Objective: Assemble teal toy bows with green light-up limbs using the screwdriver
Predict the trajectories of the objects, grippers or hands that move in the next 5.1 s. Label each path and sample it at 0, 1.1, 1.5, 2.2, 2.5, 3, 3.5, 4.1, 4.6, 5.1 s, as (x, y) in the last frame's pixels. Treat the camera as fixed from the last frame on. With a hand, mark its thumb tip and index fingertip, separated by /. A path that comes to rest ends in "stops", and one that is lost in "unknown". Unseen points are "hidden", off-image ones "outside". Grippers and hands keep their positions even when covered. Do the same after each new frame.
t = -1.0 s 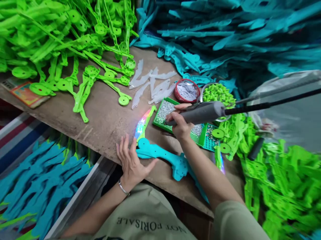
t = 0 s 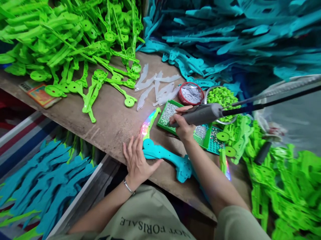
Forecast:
gray electric screwdriver: (200, 115) (209, 162) (211, 159) (163, 137) (238, 148) (237, 133) stops
teal toy bow with green limbs: (184, 168) (179, 173) (180, 173) (176, 162) (184, 168) (193, 169) (175, 157) (173, 164) (167, 159) (171, 165)
left hand: (161, 158)/(141, 137) (151, 152)/(151, 151) (151, 153)/(151, 147) (160, 156)/(142, 138) (160, 156)/(142, 137) (200, 194)/(187, 197) (228, 212)/(209, 198) (235, 228)/(209, 211) (231, 218)/(206, 200) (210, 209)/(200, 203)
right hand: (174, 114)/(178, 111) (166, 156)/(169, 146) (163, 154)/(166, 144) (140, 148)/(146, 145) (191, 140)/(190, 132) (231, 167)/(240, 145) (230, 191)/(228, 180) (238, 173)/(230, 164) (253, 202)/(257, 198) unknown

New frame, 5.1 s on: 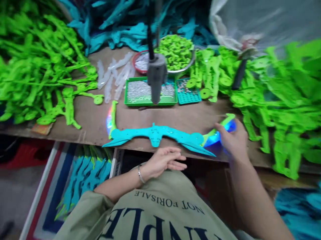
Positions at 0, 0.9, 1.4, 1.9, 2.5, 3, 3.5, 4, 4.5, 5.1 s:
teal toy bow with green limbs: (146, 135) (152, 141) (156, 145) (159, 136) (156, 134) (156, 134) (157, 136) (157, 135) (158, 137) (159, 134)
small white sticker: hidden hidden hidden hidden hidden hidden hidden hidden (138, 59) (174, 128)
left hand: (180, 152)/(178, 153) (113, 142)/(126, 139) (120, 142)/(130, 143) (120, 140)/(132, 145) (127, 137)/(128, 127) (130, 139)/(129, 131) (130, 140)/(131, 135) (129, 140)/(131, 135) (129, 141)/(131, 135) (133, 141)/(133, 136)

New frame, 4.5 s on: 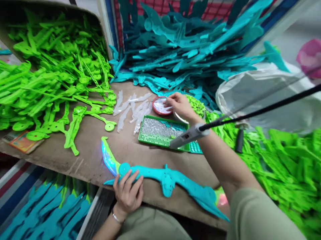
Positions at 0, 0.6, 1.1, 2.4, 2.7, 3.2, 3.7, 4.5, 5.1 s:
teal toy bow with green limbs: (168, 181) (169, 177) (169, 176) (182, 177) (178, 171) (174, 172) (170, 172) (174, 179) (170, 177)
small white sticker: (166, 102) (191, 179) (191, 178) hidden hidden hidden (196, 183) hidden hidden
left hand: (139, 182)/(144, 175) (140, 182)/(144, 176) (141, 180)/(145, 176) (128, 171)/(137, 174) (127, 165)/(130, 161) (125, 168)/(131, 164) (146, 163)/(150, 160) (195, 189)/(188, 185) (178, 176)/(175, 178)
right hand: (167, 99)/(164, 99) (191, 178)/(193, 180) (193, 180)/(192, 182) (220, 198)/(222, 201) (221, 195)/(227, 189) (218, 197)/(217, 195) (209, 203)/(219, 196) (198, 192)/(194, 182) (197, 190)/(196, 182)

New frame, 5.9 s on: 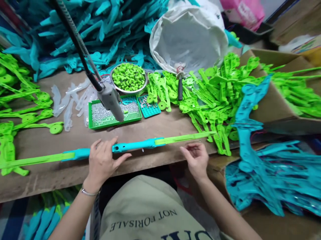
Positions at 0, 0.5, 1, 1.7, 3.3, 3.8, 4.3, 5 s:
teal toy bow with green limbs: (117, 148) (108, 157) (126, 186) (132, 200) (144, 193) (153, 192) (153, 195) (152, 195)
small cloth-wrapped hammer: (180, 81) (180, 81) (187, 107) (202, 163) hidden hidden (109, 182) (96, 157)
small white sticker: hidden hidden hidden hidden (166, 184) (175, 197) (174, 199) (173, 200)
left hand: (129, 154)/(118, 137) (110, 161)/(101, 157) (124, 185)/(119, 188) (128, 197)/(123, 198) (140, 207)/(136, 187) (143, 192)/(148, 182) (144, 191)/(148, 186) (142, 196)/(145, 187)
right hand: (182, 147)/(190, 146) (193, 97)/(191, 93) unknown

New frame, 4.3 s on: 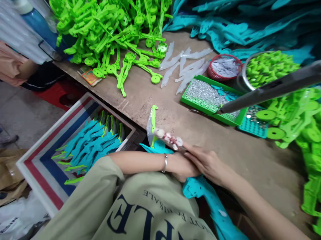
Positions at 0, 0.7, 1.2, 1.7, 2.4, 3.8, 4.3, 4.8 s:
teal toy bow with green limbs: (193, 187) (192, 185) (194, 161) (193, 132) (195, 128) hidden hidden hidden
small cloth-wrapped hammer: (177, 144) (174, 117) outside outside outside stops
small white sticker: (223, 213) (220, 213) (221, 189) hidden hidden hidden hidden hidden
left hand: (185, 175)/(191, 175) (181, 177)/(187, 174) (184, 149)/(187, 152) (183, 124)/(185, 128) (179, 122)/(181, 122) unknown
right hand: (190, 153)/(177, 141) (181, 125)/(174, 117) outside unknown

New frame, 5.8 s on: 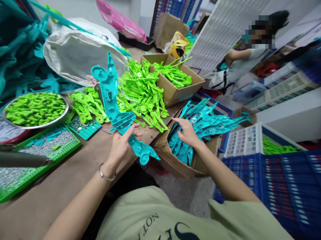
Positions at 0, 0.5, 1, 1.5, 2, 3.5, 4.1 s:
teal bow half-shell with wires: (122, 122) (125, 129) (122, 132) (119, 125) (138, 124) (86, 178) (88, 177)
left hand: (137, 125)/(138, 125) (134, 134)/(136, 133) (129, 136)/(131, 136) (131, 133)/(132, 132) (153, 134)/(152, 134) (67, 212)/(50, 190) outside
right hand: (178, 129)/(172, 120) (148, 136)/(146, 131) (143, 133)/(142, 132) (156, 136)/(153, 127) (191, 101)/(184, 100) (128, 195)/(120, 189) (100, 129)/(97, 132)

